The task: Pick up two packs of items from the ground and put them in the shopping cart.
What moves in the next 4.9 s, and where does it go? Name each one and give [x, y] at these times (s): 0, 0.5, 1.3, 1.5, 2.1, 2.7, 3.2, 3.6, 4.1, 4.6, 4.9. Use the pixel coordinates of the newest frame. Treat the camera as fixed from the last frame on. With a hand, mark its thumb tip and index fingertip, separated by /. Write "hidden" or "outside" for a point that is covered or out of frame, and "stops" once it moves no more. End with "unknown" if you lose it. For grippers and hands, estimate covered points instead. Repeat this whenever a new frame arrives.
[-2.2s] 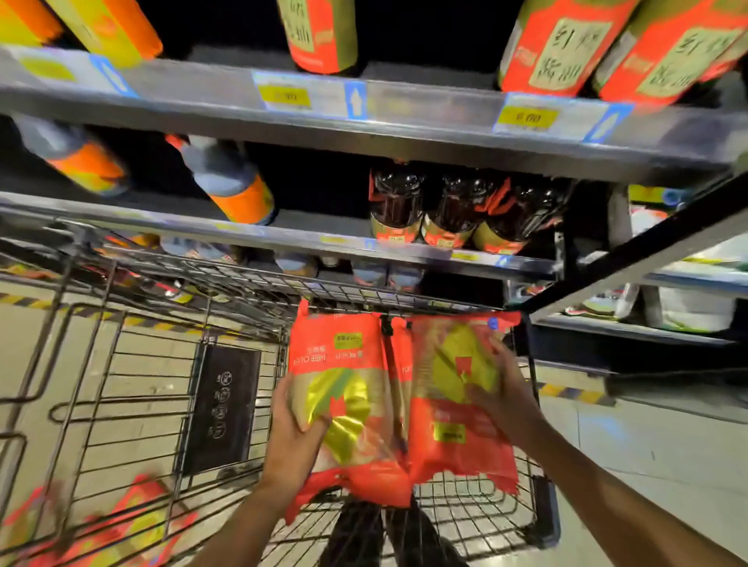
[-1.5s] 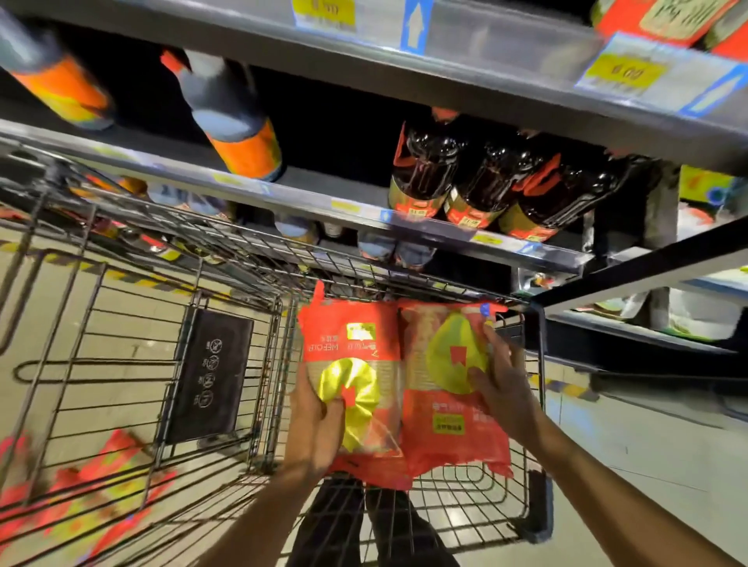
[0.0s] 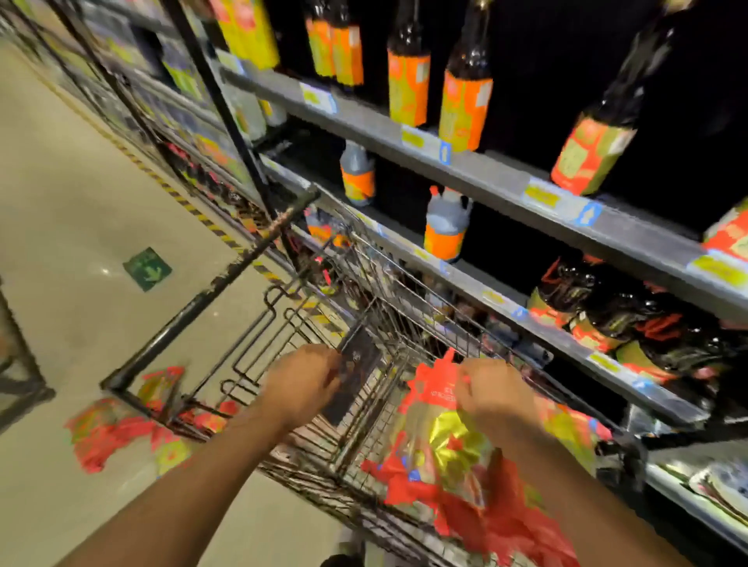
red and gold noodle pack: [169, 448] [169, 448] [169, 448] [169, 448] [169, 448] [169, 448] [169, 453] [169, 457] [152, 478] outside outside
red and gold noodle pack: [216, 417] [216, 417] [216, 417] [216, 417] [216, 417] [216, 417] [211, 441] [204, 446] [199, 456] [89, 461] outside
left hand: [339, 373]/[337, 369] outside outside outside outside [143, 459]/[144, 445] [169, 460]/[163, 447] [166, 461]/[162, 448] [147, 479]/[147, 463] outside outside
right hand: [464, 379]/[463, 380] [43, 330]/[56, 304] outside outside [38, 410]/[51, 393] [198, 445]/[204, 427] [204, 451]/[214, 424] [196, 451]/[209, 429] [188, 460]/[203, 437] [78, 465]/[93, 429] outside

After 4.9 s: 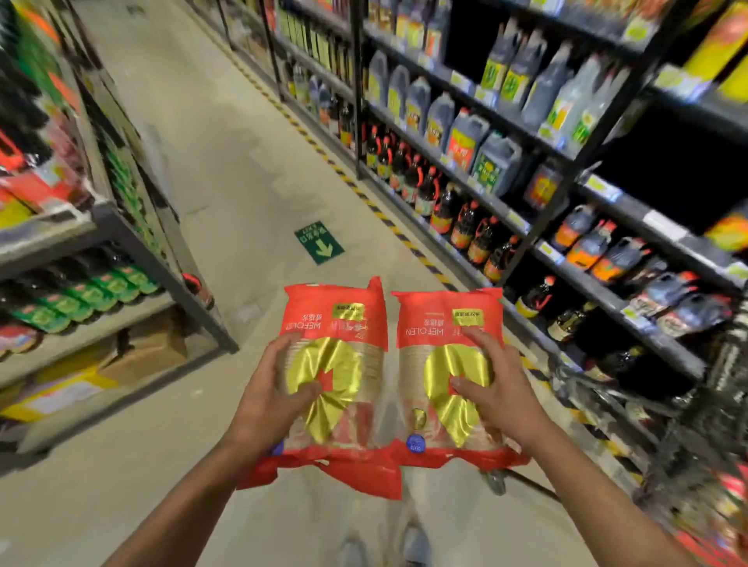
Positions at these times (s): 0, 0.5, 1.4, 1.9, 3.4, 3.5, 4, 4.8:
red and gold noodle pack: [332, 380] [442, 268] outside outside outside outside outside outside
red and gold noodle pack: [451, 374] [638, 328] outside outside outside outside outside outside
left hand: [320, 387]/[305, 339] [436, 274]/[429, 198] outside outside outside outside outside outside
right hand: [451, 380]/[463, 328] [623, 330]/[676, 256] outside outside outside outside outside outside

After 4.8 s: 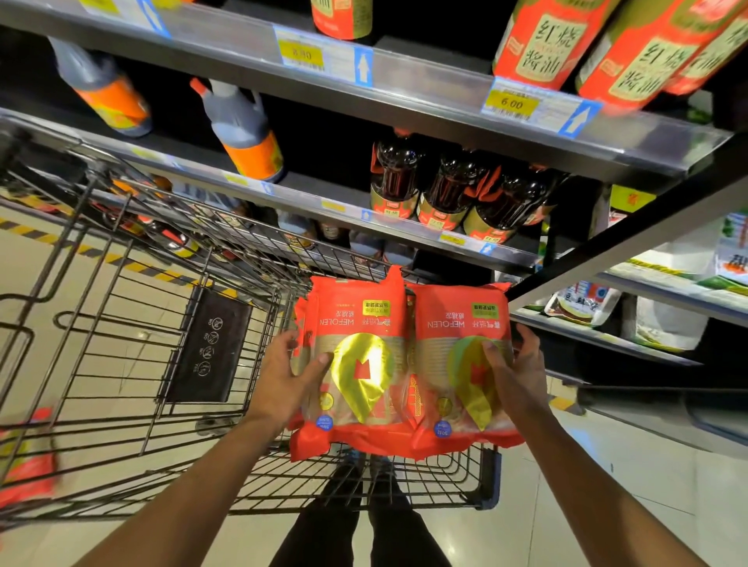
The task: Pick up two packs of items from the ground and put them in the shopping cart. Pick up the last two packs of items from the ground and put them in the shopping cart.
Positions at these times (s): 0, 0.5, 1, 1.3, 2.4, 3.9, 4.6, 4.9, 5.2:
red and gold noodle pack: [462, 365] [462, 384] [462, 384] hidden hidden hidden hidden hidden hidden
red and gold noodle pack: [23, 458] [23, 458] [23, 458] [23, 458] [23, 458] [19, 461] [9, 472] [14, 470] outside
left hand: [325, 362]/[305, 337] [263, 358]/[251, 331] outside unknown
right hand: [483, 339]/[516, 324] [449, 315]/[444, 301] outside outside outside [4, 490]/[17, 457] outside/[4, 466] [1, 489]/[2, 467] outside

